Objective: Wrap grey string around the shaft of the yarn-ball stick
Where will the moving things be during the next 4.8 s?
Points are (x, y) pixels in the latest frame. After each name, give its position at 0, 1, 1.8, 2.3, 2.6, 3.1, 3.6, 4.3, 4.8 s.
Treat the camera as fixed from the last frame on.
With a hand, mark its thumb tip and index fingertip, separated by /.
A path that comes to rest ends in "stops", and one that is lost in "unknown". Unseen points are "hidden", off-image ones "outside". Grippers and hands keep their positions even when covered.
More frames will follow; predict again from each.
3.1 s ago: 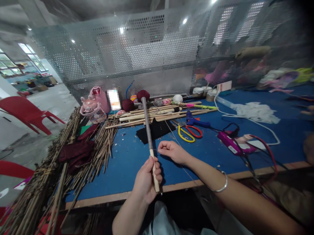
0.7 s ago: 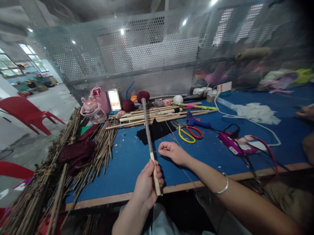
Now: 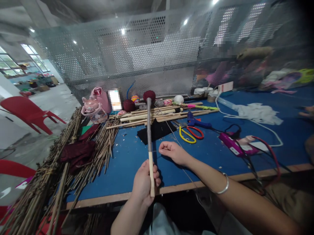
left hand: (149, 157)/(151, 163) (155, 161)/(156, 164) (148, 159)/(154, 162) (149, 159)/(154, 164) stops
right hand: (159, 151)/(162, 152) (159, 151)/(162, 153) (159, 150)/(162, 152) (159, 152)/(161, 154) (158, 152)/(161, 154) (158, 152)/(161, 153) (158, 149)/(160, 151) (157, 149)/(159, 153) (157, 156)/(159, 159)

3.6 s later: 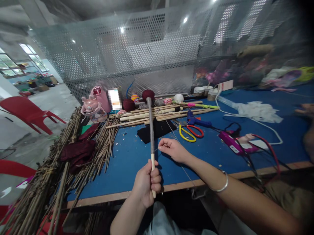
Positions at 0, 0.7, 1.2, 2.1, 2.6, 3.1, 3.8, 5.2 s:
left hand: (150, 158)/(155, 163) (152, 158)/(155, 164) (151, 158)/(155, 163) (154, 159)/(155, 161) (154, 158)/(154, 163) (152, 156)/(152, 160) (150, 155)/(153, 160) (157, 118)/(156, 125)
right hand: (158, 148)/(160, 149) (157, 148)/(159, 152) (157, 155)/(159, 158) (157, 153)/(160, 155) (157, 151)/(159, 153) (157, 150)/(159, 152) (157, 149)/(159, 151) (155, 146)/(151, 143)

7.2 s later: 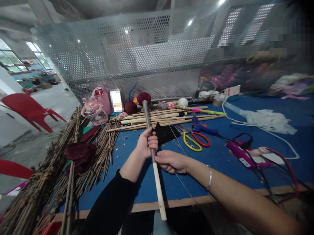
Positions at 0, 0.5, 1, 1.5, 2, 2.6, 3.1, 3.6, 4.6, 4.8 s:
wooden stick with maroon ball head: (152, 149) (151, 151) (156, 152) (158, 149) (154, 145) stops
grey string with its ball: (156, 159) (156, 155) (157, 154) (161, 155) (158, 159) (158, 158) (158, 158) (155, 149) (160, 164) (161, 155)
left hand: (153, 128)/(154, 134) (152, 129)/(150, 140) (152, 129)/(157, 134) (168, 175)/(161, 170) (160, 165)/(160, 170) (155, 163)/(159, 164) (158, 165)/(158, 167) (157, 167)/(159, 168) stops
right hand: (155, 157)/(160, 160) (154, 153)/(160, 158) (155, 152)/(158, 155) (156, 150)/(162, 152) (157, 158)/(160, 160) (158, 157)/(161, 158) (157, 157)/(160, 157) (157, 149)/(155, 151) (163, 165)/(166, 168) (161, 156)/(164, 157)

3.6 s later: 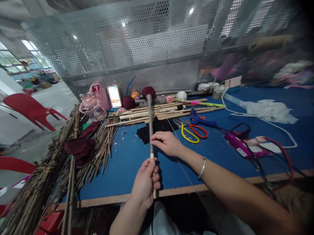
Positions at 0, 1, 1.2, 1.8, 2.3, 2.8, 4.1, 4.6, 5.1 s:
wooden stick with maroon ball head: (151, 136) (152, 136) (152, 136) (149, 136) (148, 137) (151, 140) (153, 139) (150, 143) (150, 149)
grey string with its ball: (152, 142) (157, 156) (157, 147) (156, 151) (153, 152) (154, 153) (156, 151) (153, 157) (151, 164)
left hand: (153, 158)/(156, 159) (154, 158)/(155, 162) (155, 159)/(155, 160) (152, 158)/(153, 159) (152, 159)/(155, 159) (153, 161)/(159, 163) (161, 161)/(158, 164) (156, 169)/(159, 170) (152, 174)/(156, 178)
right hand: (153, 141)/(152, 144) (160, 156)/(163, 159) (157, 147)/(160, 148) (157, 152)/(160, 151) (155, 151)/(157, 151) (154, 153)/(149, 150) (152, 150)/(155, 149) (150, 155)/(154, 158) (148, 162)/(150, 166)

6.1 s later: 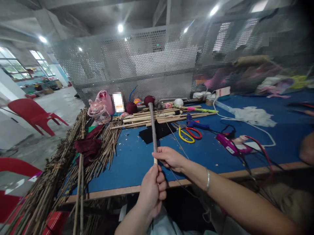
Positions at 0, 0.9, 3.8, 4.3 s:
wooden stick with maroon ball head: (155, 144) (153, 144) hidden (132, 112)
grey string with its ball: (156, 156) (155, 159) hidden (163, 173)

